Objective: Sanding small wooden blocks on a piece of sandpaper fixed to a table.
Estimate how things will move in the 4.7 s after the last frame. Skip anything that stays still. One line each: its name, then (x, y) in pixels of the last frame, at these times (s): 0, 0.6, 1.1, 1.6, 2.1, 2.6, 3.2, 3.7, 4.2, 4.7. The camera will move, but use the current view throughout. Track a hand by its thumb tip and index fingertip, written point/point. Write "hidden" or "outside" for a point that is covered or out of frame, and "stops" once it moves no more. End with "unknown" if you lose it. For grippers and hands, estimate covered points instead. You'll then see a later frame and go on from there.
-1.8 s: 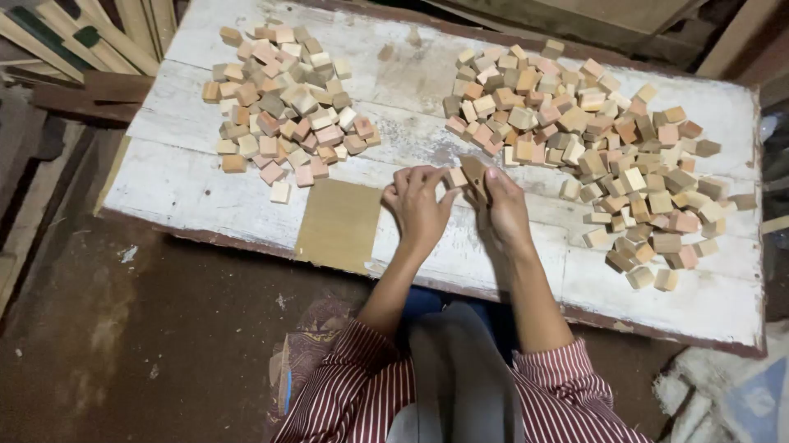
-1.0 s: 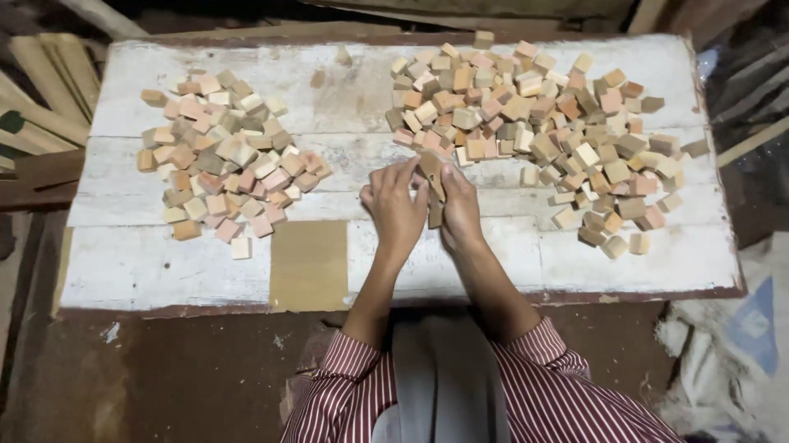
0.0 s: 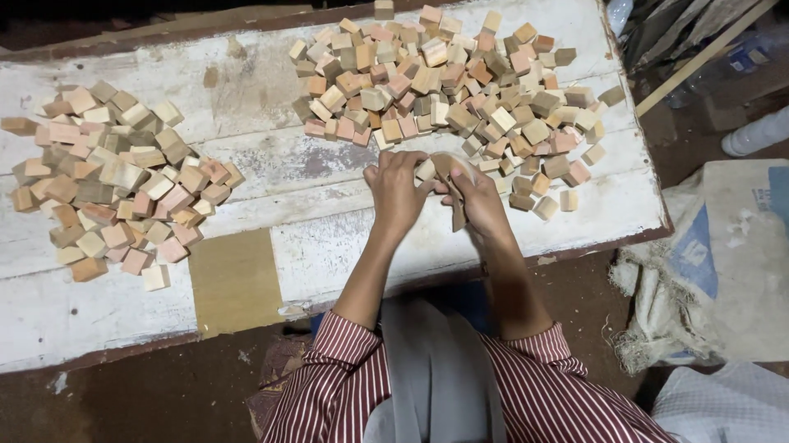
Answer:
folded brown sandpaper piece: (451, 180) (423, 173) (402, 182) (406, 199) (400, 185) (404, 190) (403, 192) (400, 184) (405, 192) (425, 153)
pale cream wooden block: (425, 170) (401, 182) stops
left hand: (432, 188)/(426, 160) (404, 202)/(391, 174) (403, 197)/(394, 181) (400, 198)/(395, 180) (402, 194)/(395, 179) (400, 196)/(396, 179) (400, 199)/(396, 180) (399, 193)/(395, 180) (401, 197)/(395, 179) (404, 192)/(387, 175)
right hand: (451, 168)/(447, 160) (434, 170)/(429, 158) (396, 189)/(392, 173) (402, 209)/(402, 191) (395, 192)/(397, 173) (398, 195)/(399, 178) (396, 198)/(398, 181) (393, 188)/(395, 170) (400, 198)/(402, 181) (438, 154)/(427, 142)

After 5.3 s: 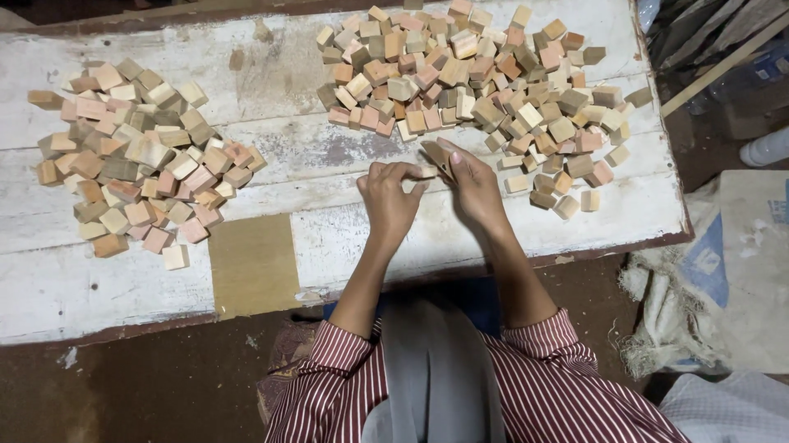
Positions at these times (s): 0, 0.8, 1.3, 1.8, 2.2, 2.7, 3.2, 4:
folded brown sandpaper piece: (438, 158) (433, 185) (426, 185) (421, 171) (421, 172) (425, 187) (428, 190) (442, 190)
right hand: (452, 153)/(438, 138) (426, 196)/(427, 173) (422, 195)/(425, 174) (414, 174)/(418, 157) (415, 172)/(419, 156) (420, 188)/(423, 171) (422, 191)/(426, 176) (448, 195)/(439, 180)

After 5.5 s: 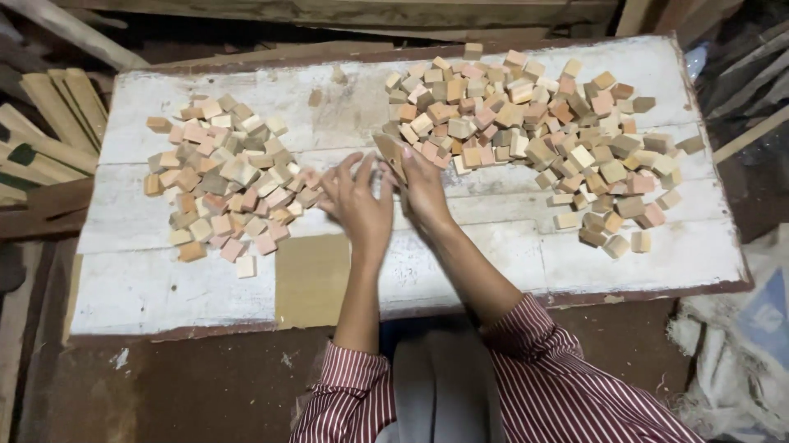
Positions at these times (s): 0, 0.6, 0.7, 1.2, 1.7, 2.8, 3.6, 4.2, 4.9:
folded brown sandpaper piece: (391, 154) (499, 165) (506, 173) (506, 210) (482, 220) (481, 224) (486, 236) (516, 223) (491, 226)
light orange wooden block: (471, 156) (476, 162) (484, 170) (483, 219) (477, 222) (476, 220) (484, 218) stops
left hand: (387, 181)/(374, 159) (475, 180)/(470, 162) (484, 188)/(474, 171) (483, 236)/(474, 209) (476, 234)/(476, 217) (477, 232)/(476, 216) (478, 234)/(476, 216) (485, 237)/(476, 212) (479, 233)/(473, 216)
right hand: (406, 147)/(391, 136) (517, 156)/(500, 147) (523, 165)/(509, 155) (520, 204)/(507, 192) (479, 224)/(479, 207) (475, 228)/(478, 213) (484, 242)/(485, 228) (523, 201)/(508, 204) (483, 233)/(483, 217)

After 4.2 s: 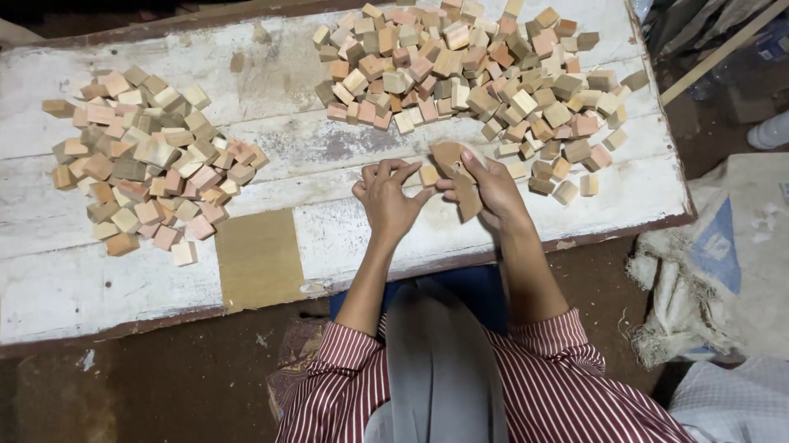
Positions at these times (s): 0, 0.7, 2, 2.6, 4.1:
folded brown sandpaper piece: (457, 176) (433, 182) (428, 177) (433, 192) (433, 193)
right hand: (462, 152)/(449, 157) (426, 190)/(425, 174) (425, 179)/(426, 166) (431, 200)/(428, 186) (430, 200)/(430, 183)

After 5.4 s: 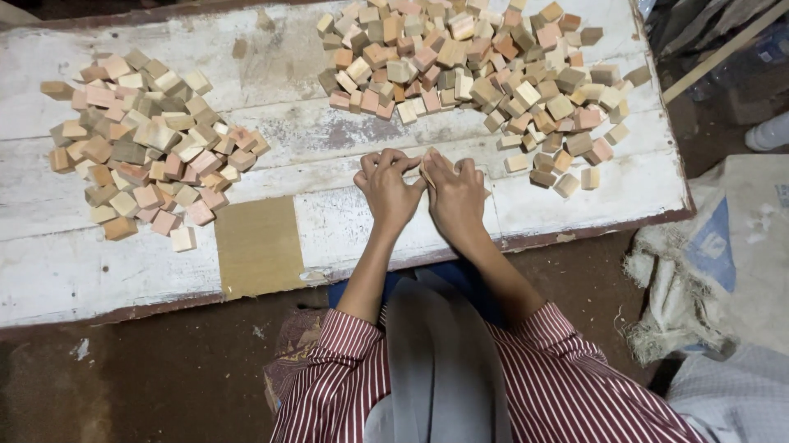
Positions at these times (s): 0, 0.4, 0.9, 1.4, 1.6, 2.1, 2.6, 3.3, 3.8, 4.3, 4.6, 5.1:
folded brown sandpaper piece: (427, 172) (426, 172) (428, 175) (432, 184) (426, 169) (432, 183) (430, 181) (445, 139) (439, 136) (451, 163) (437, 178) (429, 174)
left hand: (425, 174)/(420, 165) (423, 179)/(419, 167) (424, 181)/(419, 167) (424, 181)/(418, 166) (425, 179)/(418, 166) (423, 181)/(418, 164) (423, 180)/(418, 165) (432, 184)/(412, 153) (419, 171)/(418, 156) (431, 191)/(415, 154) (428, 183)/(421, 165) (426, 179)/(421, 167)
right hand: (426, 177)/(425, 162) (425, 176)/(424, 161) (426, 183)/(425, 166) (429, 191)/(429, 177) (424, 171)/(424, 157) (430, 188)/(430, 172) (430, 184)/(430, 168) (448, 133)/(436, 129) (452, 127)/(441, 121) (456, 161)/(448, 144) (432, 182)/(432, 164) (427, 180)/(427, 162)

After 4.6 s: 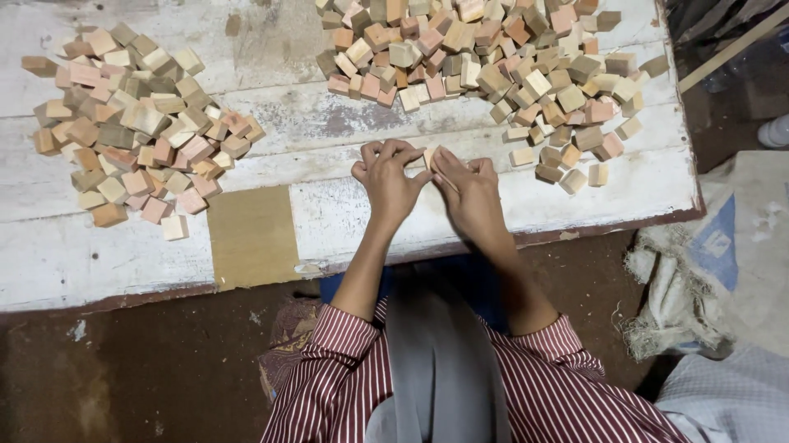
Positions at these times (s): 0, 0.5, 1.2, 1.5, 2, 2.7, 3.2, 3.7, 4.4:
folded brown sandpaper piece: (439, 172) (430, 168) (430, 170) (429, 175) (427, 160) (429, 166) (429, 166) (432, 177) (432, 167)
right hand: (434, 176)/(434, 158) (428, 173)/(429, 155) (431, 175)/(431, 159) (431, 181)/(430, 163) (423, 158)/(425, 145) (425, 165)/(426, 149) (424, 167)/(425, 151) (430, 183)/(429, 168) (427, 169)/(426, 156)

